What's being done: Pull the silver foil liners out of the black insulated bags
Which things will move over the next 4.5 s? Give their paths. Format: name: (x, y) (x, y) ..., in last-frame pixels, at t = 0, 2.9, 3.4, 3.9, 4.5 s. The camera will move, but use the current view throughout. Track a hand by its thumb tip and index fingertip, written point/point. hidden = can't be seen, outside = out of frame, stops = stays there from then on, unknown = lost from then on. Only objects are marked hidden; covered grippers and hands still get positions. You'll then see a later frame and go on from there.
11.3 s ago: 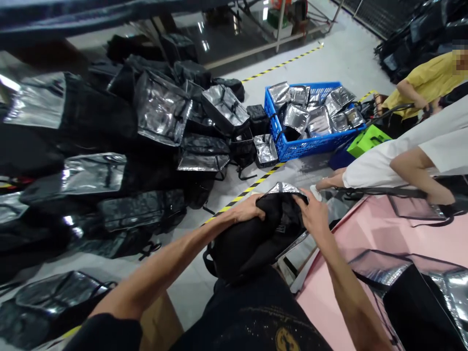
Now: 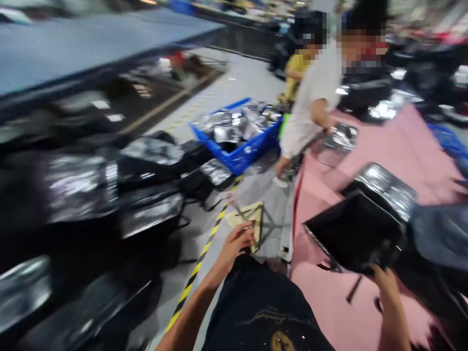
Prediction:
black insulated bag with foil liner: (352, 234) (227, 209) (238, 217) (234, 213) (233, 228)
left hand: (257, 229)/(256, 224) (205, 185)/(214, 178) (228, 186)/(235, 181) (195, 222)/(198, 218) (237, 244)/(243, 214)
right hand: (361, 246)/(362, 249) (220, 165)/(230, 177) (241, 178)/(242, 192) (241, 167)/(244, 182) (253, 215)/(246, 203)

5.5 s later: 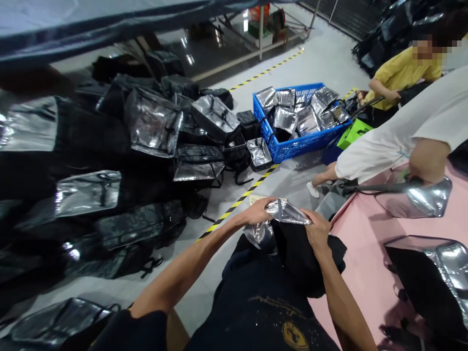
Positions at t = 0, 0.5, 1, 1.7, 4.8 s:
black insulated bag with foil liner: (291, 242) (271, 224) (278, 233) (276, 217) (382, 280)
left hand: (270, 219)/(279, 208) (271, 206)/(267, 206) (268, 207)/(263, 198) (255, 222)/(257, 204) (341, 281)/(346, 261)

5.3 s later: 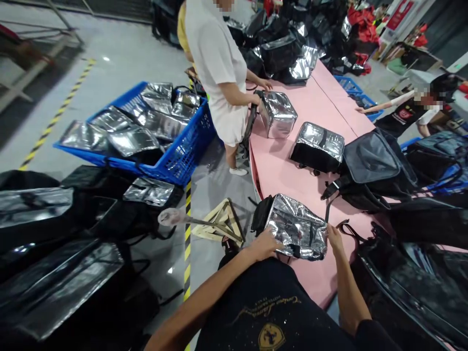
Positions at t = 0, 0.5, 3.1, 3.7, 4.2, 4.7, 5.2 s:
black insulated bag with foil liner: (294, 227) (292, 234) (120, 214) hidden hidden hidden hidden
black insulated bag with foil liner: (278, 114) (278, 114) (278, 114) (278, 114) (278, 114) (278, 114) (295, 165)
left hand: (279, 257)/(284, 255) (259, 227)/(258, 212) (109, 281)/(109, 276) outside (181, 214)/(173, 204) (177, 199)/(175, 201) (175, 200)/(174, 202)

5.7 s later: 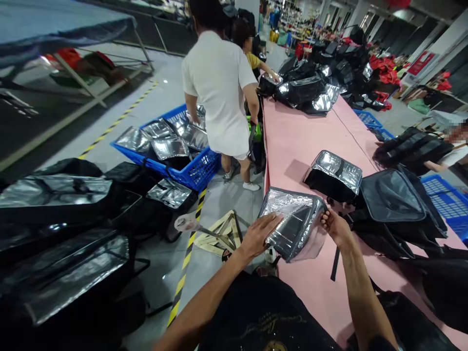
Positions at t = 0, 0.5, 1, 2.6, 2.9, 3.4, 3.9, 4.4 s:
black insulated bag with foil liner: (294, 222) (259, 235) (220, 253) (155, 208) (179, 214) (185, 213) (190, 219) (166, 288)
left hand: (270, 237)/(282, 215) (254, 230)/(261, 208) (183, 285)/(190, 261) (172, 225)/(174, 229) (184, 218)/(186, 221) (166, 229)/(166, 234) (179, 216)/(132, 206) (164, 259)/(156, 246)
right hand: (326, 207)/(326, 212) (280, 231)/(286, 210) (218, 230)/(216, 234) (171, 205)/(189, 208) (184, 206)/(195, 210) (242, 205)/(251, 188) (252, 209)/(252, 199) (246, 235)/(234, 232)

